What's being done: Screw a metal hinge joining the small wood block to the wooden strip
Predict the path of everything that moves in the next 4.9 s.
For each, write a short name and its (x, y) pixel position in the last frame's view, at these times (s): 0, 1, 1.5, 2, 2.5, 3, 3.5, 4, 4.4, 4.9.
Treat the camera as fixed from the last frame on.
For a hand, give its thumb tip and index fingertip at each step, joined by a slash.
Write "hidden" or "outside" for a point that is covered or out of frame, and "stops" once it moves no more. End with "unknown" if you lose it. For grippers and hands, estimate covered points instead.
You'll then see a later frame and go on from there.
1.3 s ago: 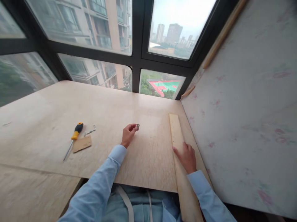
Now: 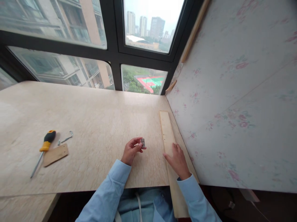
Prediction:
long wooden strip: (172, 159) (170, 145) stops
right hand: (166, 153)/(172, 143) (140, 139)/(142, 142) (143, 138)/(142, 140) (142, 141)/(142, 142) (143, 141)/(140, 141) (141, 143)/(140, 147) (140, 144)/(139, 146) (141, 143)/(142, 144) (142, 142)/(143, 143) (142, 140)/(142, 142)

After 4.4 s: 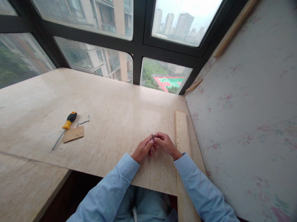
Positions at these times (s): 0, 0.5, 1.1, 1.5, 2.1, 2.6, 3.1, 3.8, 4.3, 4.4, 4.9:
metal hinge: (153, 138) (151, 138) (154, 136) (153, 137) (153, 137) (152, 138) (150, 137) (160, 139) (177, 139) stops
left hand: (155, 140)/(157, 140) (151, 137)/(153, 137) (153, 140)/(153, 138) (153, 141)/(152, 137) (153, 141)/(153, 137) (152, 138)/(151, 135) (153, 139)/(150, 135) (162, 140)/(159, 136) (181, 139)/(177, 137) (180, 139)/(176, 137) (178, 138)/(176, 135)
right hand: (153, 139)/(154, 141) (154, 138)/(153, 140) (154, 137)/(156, 140) (153, 139)/(155, 141) (154, 138)/(153, 138) (154, 137)/(153, 140) (152, 138)/(151, 138) (169, 146)/(168, 136) (179, 141)/(178, 135) (179, 142)/(177, 136) (179, 142)/(177, 139)

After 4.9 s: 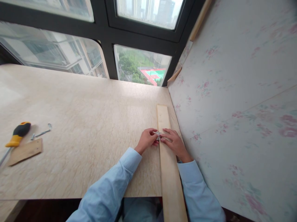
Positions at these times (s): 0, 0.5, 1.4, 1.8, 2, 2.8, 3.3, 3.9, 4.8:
small wood block: (26, 152) (26, 152) (26, 152) (26, 152) (26, 152) (26, 152) (29, 152) (32, 152) (53, 142)
left hand: (161, 135)/(159, 132) (160, 134)/(158, 131) (157, 137)/(158, 132) (159, 137)/(159, 133) (158, 137)/(158, 133) (131, 139)/(131, 135) (37, 153)/(40, 142) (31, 162)/(35, 144) (56, 152)/(52, 132)
right hand: (162, 138)/(159, 135) (161, 138)/(159, 135) (161, 137)/(160, 135) (161, 136)/(160, 134) (162, 136)/(160, 133) (163, 137)/(162, 134) (163, 139)/(164, 134) (138, 158)/(138, 146) (132, 168)/(131, 158)

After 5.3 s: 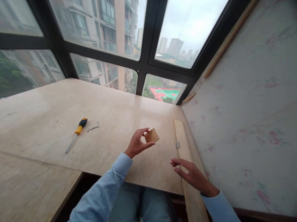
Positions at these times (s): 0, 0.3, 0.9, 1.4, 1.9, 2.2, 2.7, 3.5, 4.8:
small wood block: (152, 136) (162, 142) (169, 146) (170, 145) (170, 146) (172, 145) stops
left hand: (154, 144)/(149, 129) (163, 148)/(163, 134) (169, 151)/(170, 139) (169, 152)/(170, 140) (170, 151)/(171, 141) (171, 150)/(172, 141) (172, 149)/(174, 140) stops
right hand: (175, 169)/(171, 160) (181, 165)/(177, 156) (177, 148)/(173, 138) (178, 147)/(174, 141) (177, 146)/(175, 143) (178, 147)/(175, 141) (178, 147)/(174, 140) (179, 147)/(175, 139) (181, 150)/(179, 144)

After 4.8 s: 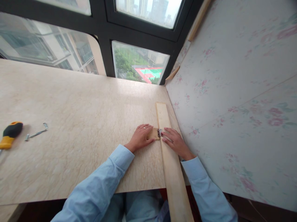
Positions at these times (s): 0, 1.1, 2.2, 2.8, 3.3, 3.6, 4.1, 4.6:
small wood block: (154, 134) (150, 136) (153, 135) (153, 135) (145, 133) stops
silver screw: (42, 132) (42, 132) (42, 132) (42, 132) (42, 132) (42, 132) (42, 132) (47, 136)
left hand: (155, 140)/(154, 128) (140, 145)/(141, 133) (149, 143)/(151, 135) (152, 140)/(151, 128) (143, 139)/(142, 129) (120, 140)/(122, 134) (107, 143)/(110, 146) unknown
right hand: (163, 139)/(161, 133) (139, 172)/(132, 155) (158, 142)/(158, 132) (158, 142)/(158, 132) (159, 143)/(159, 131) (144, 143)/(145, 129) (54, 139)/(51, 135) (47, 136)/(52, 134)

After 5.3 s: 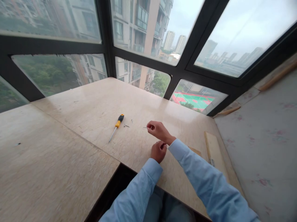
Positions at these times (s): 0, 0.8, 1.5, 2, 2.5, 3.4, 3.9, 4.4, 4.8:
long wooden strip: (219, 169) (219, 169) (229, 195) (225, 192) (221, 189) stops
silver screw: (146, 128) (228, 165) (227, 165) (232, 166) (233, 166) (231, 162) (223, 158) stops
left hand: (164, 146)/(166, 148) (195, 160)/(192, 157) (223, 171)/(218, 170) unknown
right hand: (149, 128)/(147, 129) (231, 166)/(228, 164) (231, 167)/(229, 165) (236, 168)/(233, 166) (238, 169)/(236, 167) (236, 165)/(234, 163) (224, 159)/(219, 157) (222, 160)/(216, 156) (221, 159)/(218, 158)

